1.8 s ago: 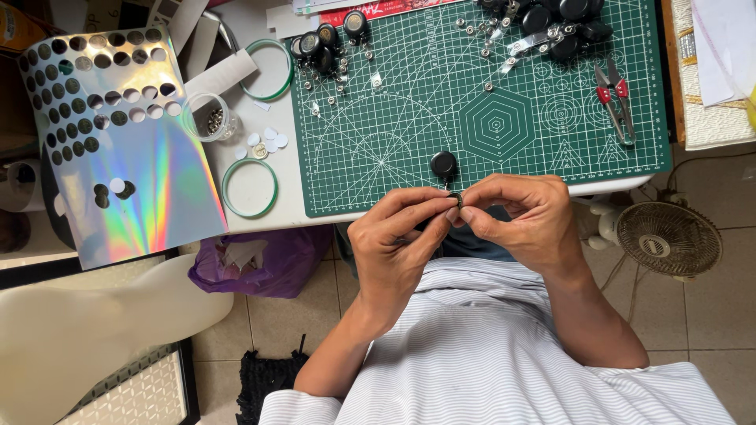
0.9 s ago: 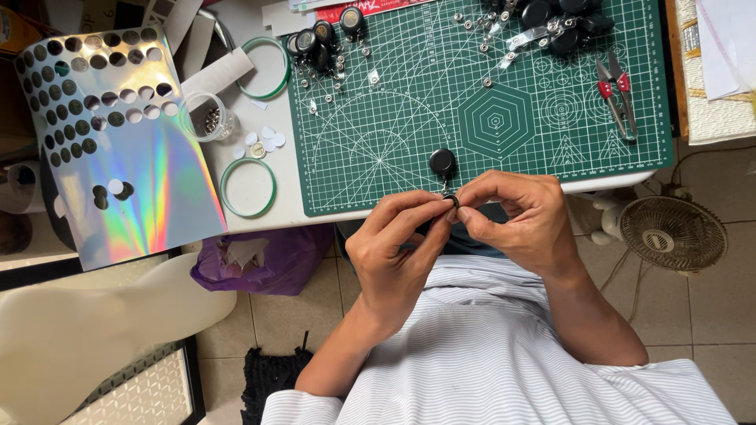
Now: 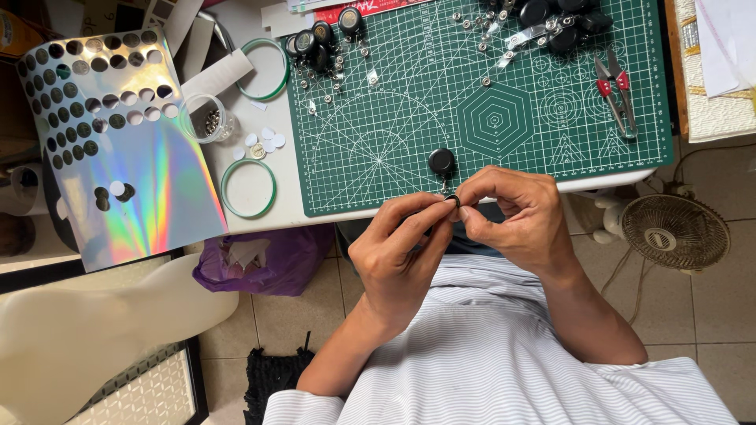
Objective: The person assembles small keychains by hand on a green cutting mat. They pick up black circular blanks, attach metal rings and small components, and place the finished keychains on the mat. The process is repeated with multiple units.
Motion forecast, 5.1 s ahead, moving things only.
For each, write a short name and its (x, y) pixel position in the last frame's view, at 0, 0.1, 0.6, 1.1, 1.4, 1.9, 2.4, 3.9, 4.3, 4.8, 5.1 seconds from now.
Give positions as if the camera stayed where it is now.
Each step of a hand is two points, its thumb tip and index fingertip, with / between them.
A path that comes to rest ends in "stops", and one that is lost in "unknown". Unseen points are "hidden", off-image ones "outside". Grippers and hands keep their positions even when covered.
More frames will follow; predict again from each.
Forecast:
dark round sticker with gold emblem: (455, 202) (455, 202) (451, 201) (452, 202) (453, 203) (451, 209) (445, 194) stops
left hand: (449, 215)/(448, 201) (448, 213)/(447, 198) (445, 209)/(444, 197) (446, 212)/(445, 197) (448, 212)/(447, 199) (441, 212)/(437, 190) (431, 198)/(436, 189) (429, 197)/(433, 188) (430, 199)/(435, 188) (432, 202)/(438, 195) (433, 202)/(437, 195)
right hand: (464, 213)/(460, 204) (464, 214)/(460, 204) (462, 211)/(458, 202) (463, 211)/(458, 204) (463, 212)/(459, 204) (464, 209)/(461, 204) (459, 195)/(456, 187) (450, 198)/(455, 173) (450, 202)/(454, 176) (452, 201)/(454, 187) (452, 203)/(453, 189)

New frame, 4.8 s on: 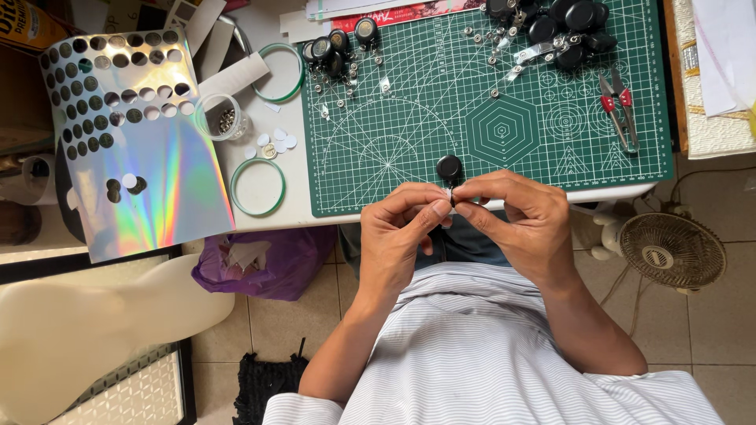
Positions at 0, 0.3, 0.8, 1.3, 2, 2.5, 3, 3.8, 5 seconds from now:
dark round sticker with gold emblem: (451, 198) (451, 199) (450, 202) (450, 207) (453, 209) (459, 210) (460, 212) (460, 213) (460, 218)
left hand: (441, 206)/(446, 200) (442, 206)/(446, 200) (442, 211)/(443, 204) (442, 215)/(443, 207) (446, 217)/(445, 210) (451, 227)/(451, 210) (453, 229)/(452, 213) (452, 228)/(451, 213) (457, 235)/(450, 220)
right hand: (460, 206)/(462, 192) (460, 208)/(462, 194) (460, 213)/(460, 198) (460, 219)/(458, 203) (464, 219)/(463, 202) (469, 218)/(470, 200) (471, 216)/(474, 191) (472, 217)/(474, 195) (469, 227)/(480, 189)

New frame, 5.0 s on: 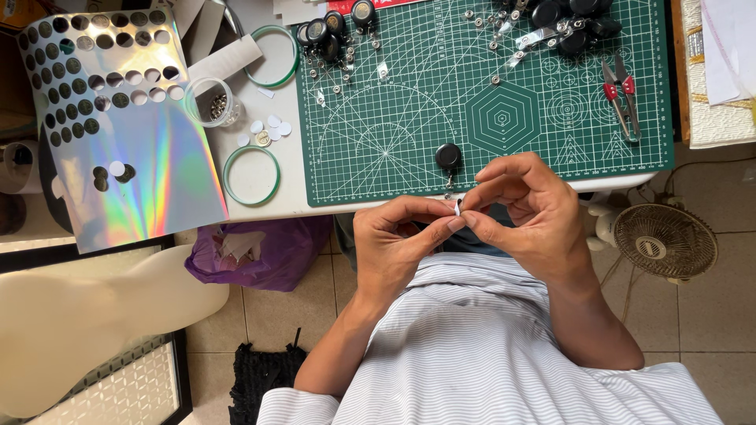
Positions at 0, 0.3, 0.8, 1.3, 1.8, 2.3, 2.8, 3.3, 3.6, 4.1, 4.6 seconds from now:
white round sticker backing paper: (456, 208) (455, 208) (454, 206) (451, 206) (442, 207) (445, 209) (448, 209) (450, 206) (451, 206) (450, 205) (438, 187)
left hand: (456, 223)/(450, 208) (456, 222)/(448, 198) (455, 220)/(447, 184) (447, 207)/(442, 176) (439, 204)/(436, 176) (445, 210)/(438, 179) (446, 211)/(445, 185) (447, 213)/(444, 190) (446, 210)/(442, 185) (443, 204)/(436, 180) (427, 190)/(430, 176)
right hand: (469, 215)/(481, 176) (467, 215)/(483, 173) (466, 212)/(484, 173) (465, 212)/(483, 169) (461, 223)/(473, 184) (453, 225)/(459, 197) (456, 228)/(464, 198) (459, 236)/(461, 206) (456, 231)/(461, 206) (460, 221)/(460, 211) (475, 203)/(477, 181)

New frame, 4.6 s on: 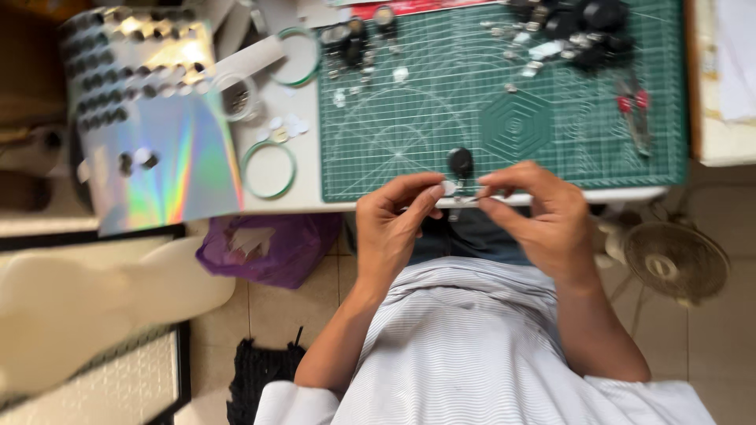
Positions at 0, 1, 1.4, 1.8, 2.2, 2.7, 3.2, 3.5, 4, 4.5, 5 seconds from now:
dark round sticker with gold emblem: (475, 198) (507, 168) (486, 178) (479, 179) (476, 174) (479, 174) (500, 162) (493, 174) (484, 185) stops
white round sticker backing paper: (448, 188) (325, 150) (281, 137) stops
left hand: (437, 191)/(441, 177) (293, 132)/(288, 123) (473, 184)/(465, 168) (467, 185)/(462, 177) (466, 177)/(466, 180) (469, 179)/(468, 179) (442, 172)/(442, 145) (454, 186)/(454, 158) (455, 177)/(453, 157) (459, 180)/(458, 164) (464, 195)/(458, 163)
right hand: (483, 205)/(487, 183) (513, 169)/(524, 134) (495, 178)/(507, 136) (489, 185)/(499, 144) (500, 173)/(500, 165) (491, 175)/(493, 172) (513, 166)/(512, 162) (506, 170)/(505, 170) (498, 181)/(499, 178) stops

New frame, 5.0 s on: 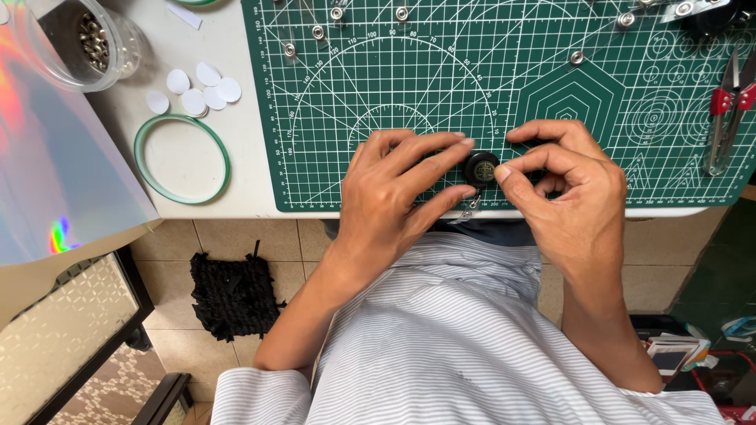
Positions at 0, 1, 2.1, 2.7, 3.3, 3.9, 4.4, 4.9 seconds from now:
left hand: (469, 194)/(466, 151) (455, 190)/(470, 174) stops

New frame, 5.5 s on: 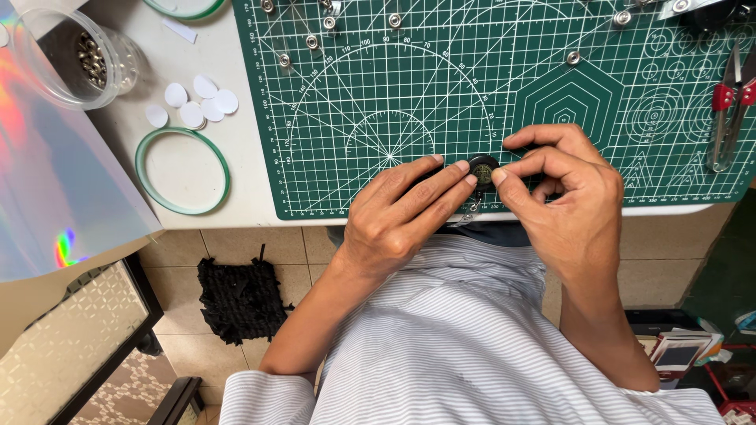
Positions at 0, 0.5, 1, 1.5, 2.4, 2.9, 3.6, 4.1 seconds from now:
left hand: (456, 193)/(473, 176) (455, 191)/(471, 174) (454, 191)/(471, 173) (455, 191)/(472, 173) (453, 189)/(471, 169) (456, 190)/(473, 169) (459, 184)/(473, 170) (473, 192)/(465, 146)
right hand: (501, 171)/(504, 168) (498, 172)/(502, 169) (498, 172)/(501, 168) (496, 172)/(500, 170) (497, 171)/(505, 170) (504, 167)/(509, 166) (512, 155)/(514, 150) (499, 164)/(497, 136)

